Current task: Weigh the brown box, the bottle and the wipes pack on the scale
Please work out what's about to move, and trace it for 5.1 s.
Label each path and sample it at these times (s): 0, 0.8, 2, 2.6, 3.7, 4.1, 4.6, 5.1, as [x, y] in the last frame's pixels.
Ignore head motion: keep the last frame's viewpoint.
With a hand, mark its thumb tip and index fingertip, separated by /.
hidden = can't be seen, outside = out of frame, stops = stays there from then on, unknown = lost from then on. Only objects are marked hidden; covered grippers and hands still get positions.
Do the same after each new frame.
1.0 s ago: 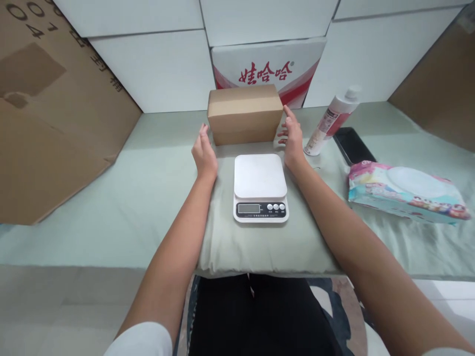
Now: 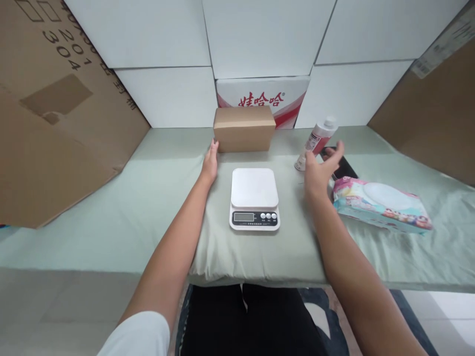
white bottle with pink label: [317, 141] [292, 137] [259, 161] [310, 138] stops
right hand: [310, 152]/[335, 140] [277, 162]/[284, 145] [264, 175]/[263, 154] [290, 154]/[300, 147] unknown

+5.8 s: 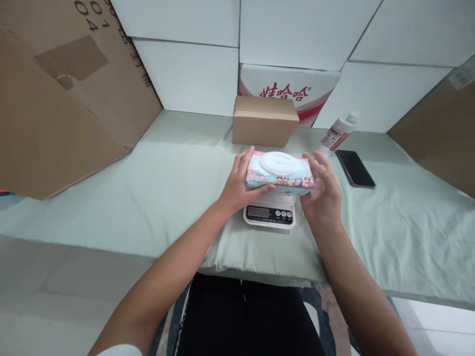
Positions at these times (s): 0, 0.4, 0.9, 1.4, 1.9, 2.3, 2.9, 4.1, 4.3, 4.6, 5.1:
colorful wet wipes pack: [280, 173] [278, 174] [278, 175] [277, 174] [277, 175] [276, 175] [275, 174] [399, 220] [403, 221] stops
left hand: [276, 191]/[257, 146] [271, 190]/[254, 149] [273, 188]/[255, 150] [265, 186]/[250, 144] [257, 190]/[249, 144] [264, 195]/[254, 148] [263, 195]/[255, 148] [405, 248]/[385, 193] [406, 235]/[385, 174] [241, 126]/[227, 120] [237, 132]/[231, 124]
right hand: [316, 165]/[312, 155] [309, 172]/[309, 157] [306, 175]/[309, 157] [328, 169]/[328, 153] [307, 174]/[306, 158] [296, 184]/[300, 158] [291, 188]/[299, 158] [438, 222]/[422, 210] [445, 230]/[456, 214] [341, 164]/[334, 152] unknown

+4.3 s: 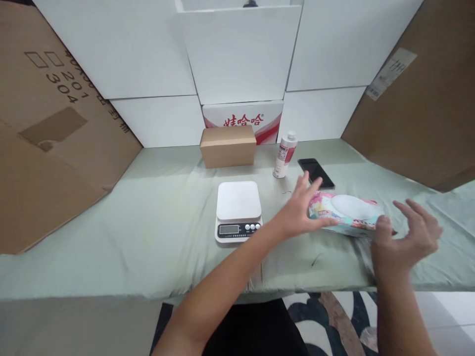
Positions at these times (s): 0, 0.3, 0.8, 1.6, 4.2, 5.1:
small brown cardboard box: [228, 146] [228, 146] [228, 145] [246, 180] [228, 148] [229, 146]
left hand: [344, 226]/[324, 176] [203, 154]/[195, 149] [205, 158]/[202, 152] [204, 216]/[202, 203] [205, 161]/[203, 155] [205, 159]/[205, 154]
right hand: [381, 216]/[388, 200] [280, 175]/[277, 165] unknown

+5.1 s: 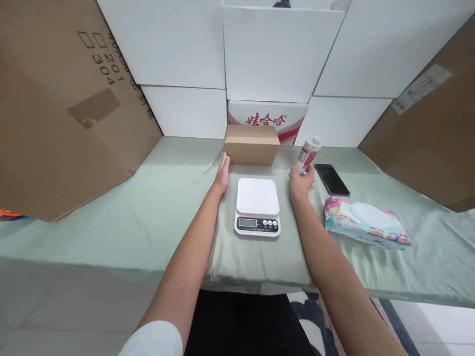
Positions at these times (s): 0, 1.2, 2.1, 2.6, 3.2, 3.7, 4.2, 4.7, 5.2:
white bottle with pink label: [307, 156] [266, 175] [283, 165] [306, 162] stops
colorful wet wipes pack: [366, 222] [366, 222] [366, 222] [366, 222] [366, 222] [375, 223] [348, 207] [261, 189] [261, 191]
left hand: [226, 154]/[225, 149] [211, 157]/[212, 149] [205, 156]/[210, 149] [204, 156]/[209, 149] [269, 191]/[277, 165] [365, 241]/[341, 192] [336, 223]/[325, 173] [258, 205]/[246, 171] [243, 197]/[245, 171]
right hand: [293, 168]/[300, 164] [306, 173]/[306, 163] [270, 180]/[275, 174] [292, 174]/[301, 165] [375, 237]/[435, 222] [411, 225]/[396, 213] [387, 210]/[378, 188] [280, 186]/[284, 169] [283, 188]/[284, 170]

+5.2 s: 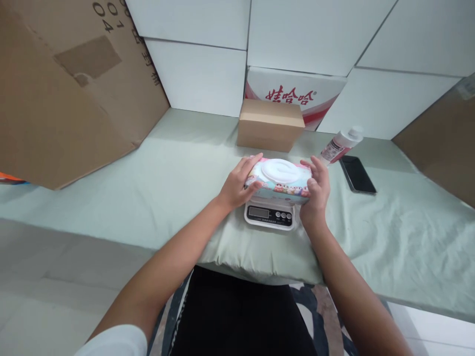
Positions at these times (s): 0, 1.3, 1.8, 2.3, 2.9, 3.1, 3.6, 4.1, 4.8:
white bottle with pink label: [339, 147] [339, 147] [339, 147] [339, 147] [339, 147] [339, 147] [339, 147] [319, 152] [291, 158]
colorful wet wipes pack: [279, 180] [277, 178] [278, 179] [278, 177] [368, 213] [414, 227] [400, 221] [405, 221] [405, 221]
left hand: [261, 185]/[263, 155] [262, 197]/[259, 153] [265, 197]/[262, 155] [267, 195]/[262, 154] [353, 234]/[345, 171] [391, 237]/[387, 191] [381, 228]/[382, 187] [248, 157]/[247, 160] [246, 161]/[247, 161]
right hand: [308, 180]/[311, 158] [304, 185]/[306, 163] [291, 194]/[302, 161] [289, 193]/[302, 161] [383, 243]/[400, 198] [420, 238]/[439, 219] [432, 218]/[450, 207] unknown

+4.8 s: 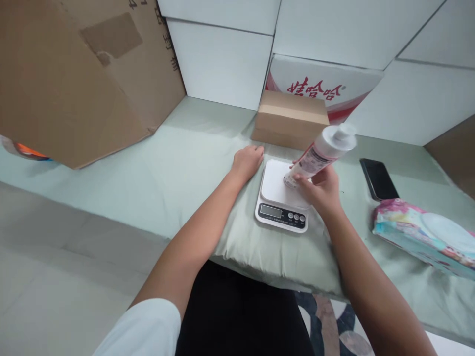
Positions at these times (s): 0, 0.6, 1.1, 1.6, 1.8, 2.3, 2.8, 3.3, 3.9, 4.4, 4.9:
small brown cardboard box: [291, 121] [291, 121] [291, 121] [291, 121] [291, 121] [291, 121] [294, 120] [314, 150] [309, 161] stops
white bottle with pink label: [318, 157] [317, 155] [320, 155] [380, 157] [377, 155] [386, 152] stops
left hand: [261, 156]/[261, 157] [260, 157]/[261, 157] [260, 157]/[261, 157] [261, 157]/[262, 158] [260, 157]/[261, 159] [261, 146]/[252, 124] [260, 148]/[259, 133] [259, 131]/[259, 137] [254, 146]/[251, 152] [245, 134]/[241, 151] [256, 141]/[254, 148]
right hand: [291, 176]/[301, 161] [299, 175]/[312, 152] [298, 172]/[308, 163] [352, 163]/[368, 162] [348, 164]/[373, 157] [324, 135]/[333, 124] [315, 131]/[332, 113] [338, 191]/[372, 165] [337, 197]/[360, 174] [351, 198]/[374, 170] [348, 195]/[365, 166]

